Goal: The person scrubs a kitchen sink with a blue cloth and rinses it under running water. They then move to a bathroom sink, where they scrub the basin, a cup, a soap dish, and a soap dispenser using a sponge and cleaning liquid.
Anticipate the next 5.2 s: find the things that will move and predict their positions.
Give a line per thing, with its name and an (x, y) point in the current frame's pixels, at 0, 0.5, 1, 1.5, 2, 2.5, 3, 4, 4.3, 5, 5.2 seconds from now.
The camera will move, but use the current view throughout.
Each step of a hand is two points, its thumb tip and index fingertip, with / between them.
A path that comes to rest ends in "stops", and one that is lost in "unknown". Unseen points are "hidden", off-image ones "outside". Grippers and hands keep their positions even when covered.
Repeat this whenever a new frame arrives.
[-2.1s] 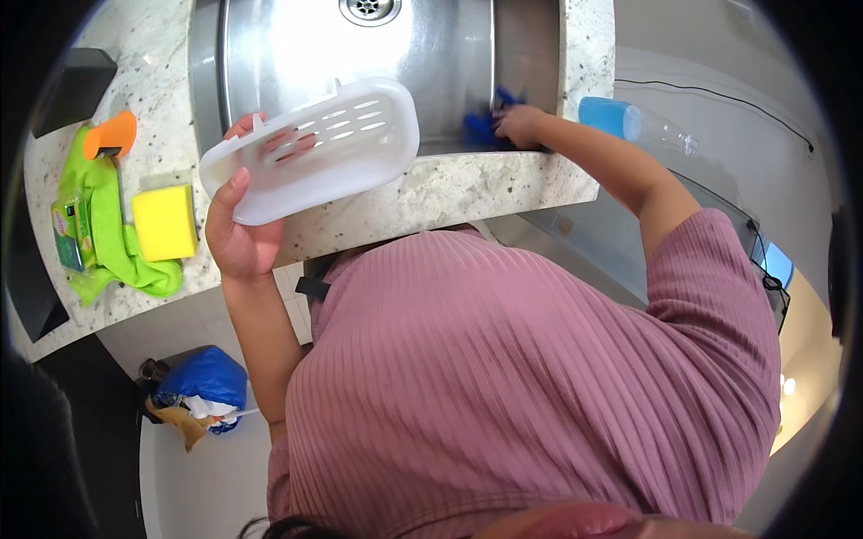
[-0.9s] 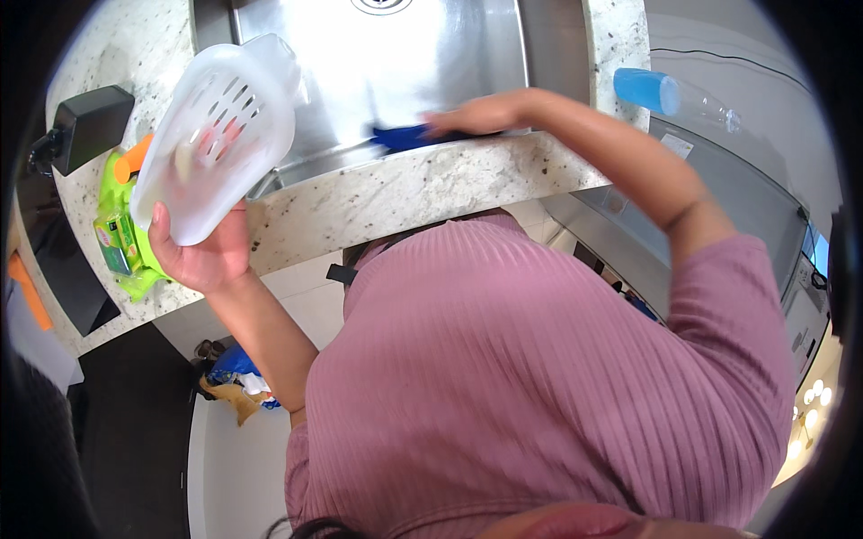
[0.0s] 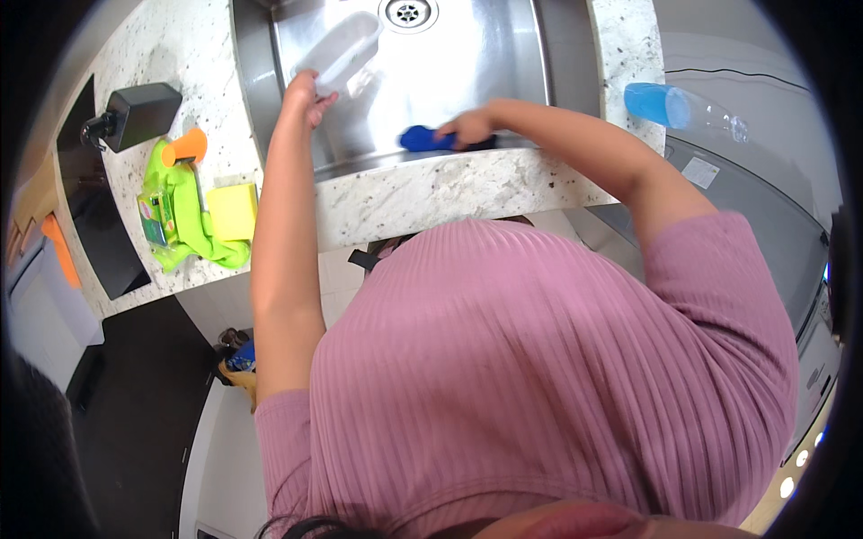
blue cloth: (434, 139) (453, 47) (435, 7) outside (417, 1) (412, 3) (407, 10) (424, 8) outside outside outside
white plastic slotted sink caddy: (338, 57) (332, 84) stops
left hand: (317, 70)/(316, 74) (413, 5)/(430, 2) outside outside outside outside outside outside outside (412, 7)/outside (392, 18)/(391, 19)
right hand: (460, 153)/(436, 143) (478, 53)/(454, 39) (445, 14)/outside (420, 25)/(421, 23) (405, 28)/(409, 19) (393, 18)/(410, 11) (406, 21)/(409, 15) (428, 3)/(420, 11) outside outside outside

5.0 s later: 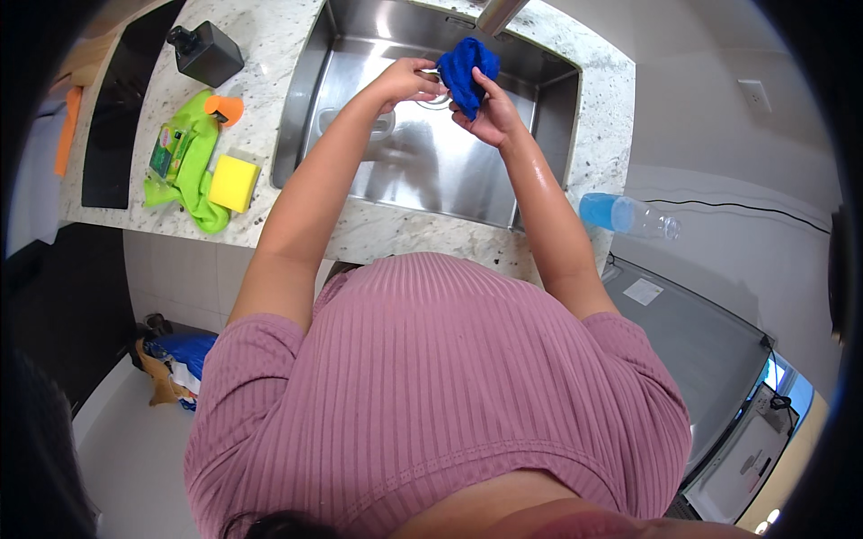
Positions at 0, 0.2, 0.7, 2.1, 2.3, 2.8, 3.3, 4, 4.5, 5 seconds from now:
blue cloth: (467, 71) (457, 82) (506, 101) (468, 172) (469, 166) (502, 136) (491, 140) (509, 102) stops
white plastic slotted sink caddy: (356, 123) (356, 123) (356, 123) (356, 123) (356, 123) (364, 117) (498, 70) (531, 62) stops
left hand: (438, 85)/(443, 74) (420, 88)/(419, 89) (392, 66)/(394, 74) (478, 178)/(480, 168) (470, 160)/(470, 158) (348, 135)/(354, 130) (475, 91)/(490, 86) (510, 78)/(522, 78) (513, 80)/(522, 78) (506, 83)/(518, 79)
right hand: (477, 71)/(455, 81) (476, 75)/(461, 75) (536, 90)/(508, 75) (498, 139)/(476, 153) (477, 144)/(464, 150) (528, 110)/(509, 114) (514, 115)/(497, 122) (544, 81)/(531, 92) (542, 80)/(533, 92) (537, 81)/(531, 92)

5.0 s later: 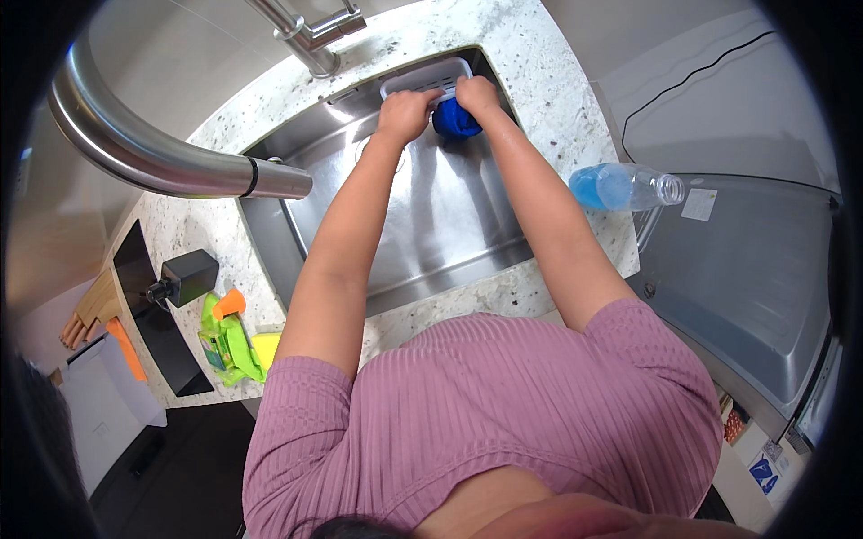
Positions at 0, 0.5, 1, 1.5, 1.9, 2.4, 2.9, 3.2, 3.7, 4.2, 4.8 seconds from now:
left hand: (432, 107)/(440, 94) (437, 102)/(444, 90) (433, 100)/(443, 87) (433, 102)/(444, 87) (435, 101)/(443, 85) (383, 92)/(400, 97) (388, 81)/(399, 82) (388, 76)/(393, 72) (387, 79)/(391, 77) (385, 82)/(388, 83) (388, 79)/(386, 82)

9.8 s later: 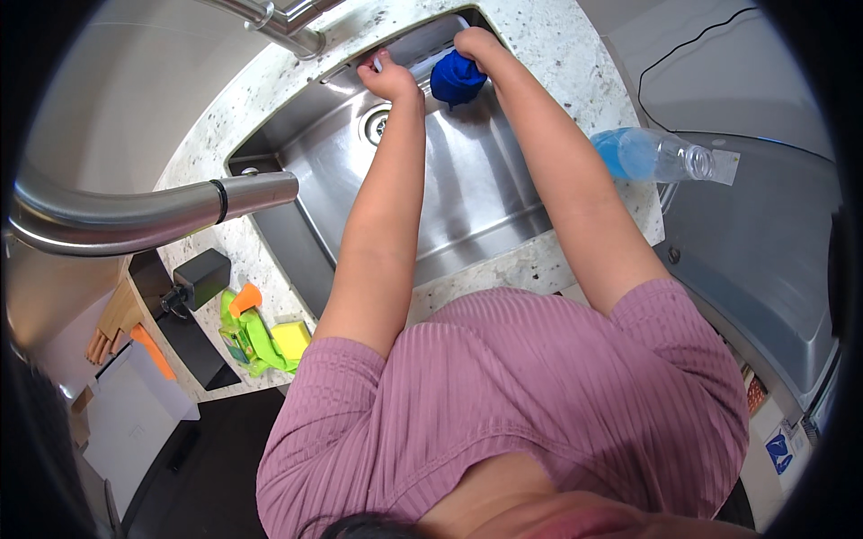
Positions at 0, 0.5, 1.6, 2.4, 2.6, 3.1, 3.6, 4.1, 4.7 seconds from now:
blue cloth: (457, 78) (463, 80) (454, 92) (443, 91) (444, 90) (435, 89) stops
left hand: (381, 51)/(376, 54) (382, 49)/(389, 49) (398, 54)/(402, 57) (387, 51)/(399, 49) (391, 47)/(405, 45) (371, 53)/(388, 48) (376, 48)/(374, 53) (381, 48)/(383, 53) (392, 44)/(392, 55)
right hand: (461, 46)/(460, 53) (458, 41)/(468, 51) (450, 55)/(448, 64) (451, 56)/(451, 65) (454, 54)/(450, 63) (445, 54)/(439, 61) stops

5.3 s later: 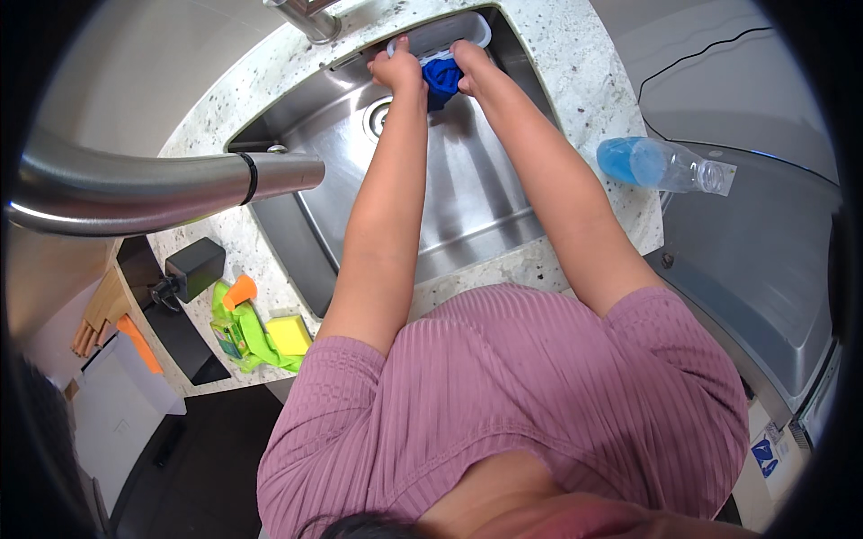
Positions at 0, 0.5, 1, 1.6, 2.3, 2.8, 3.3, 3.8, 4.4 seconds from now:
blue cloth: (441, 80) (436, 81) (433, 81) (430, 89) (472, 205) (448, 318) (377, 333) (332, 271) (475, 207)
packaged yellow and green sponge: (229, 340) (229, 340) (229, 340) (229, 340) (229, 340) (226, 332) (272, 353) (350, 293) (425, 30)
left hand: (402, 40)/(393, 49) (402, 35)/(402, 51) (389, 40)/(397, 44) (381, 51)/(370, 60) (369, 225)/(363, 211) (240, 324)/(201, 325) (247, 369)/(237, 307) (335, 280)/(330, 242) (476, 31)/(405, 14)
right hand: (450, 50)/(442, 54) (446, 46)/(441, 52) (447, 50)/(441, 56) (434, 47)/(425, 68) (483, 203)/(473, 186) (460, 321)/(445, 299) (405, 332)/(382, 332) (325, 262)/(307, 236) (499, 177)/(471, 185)

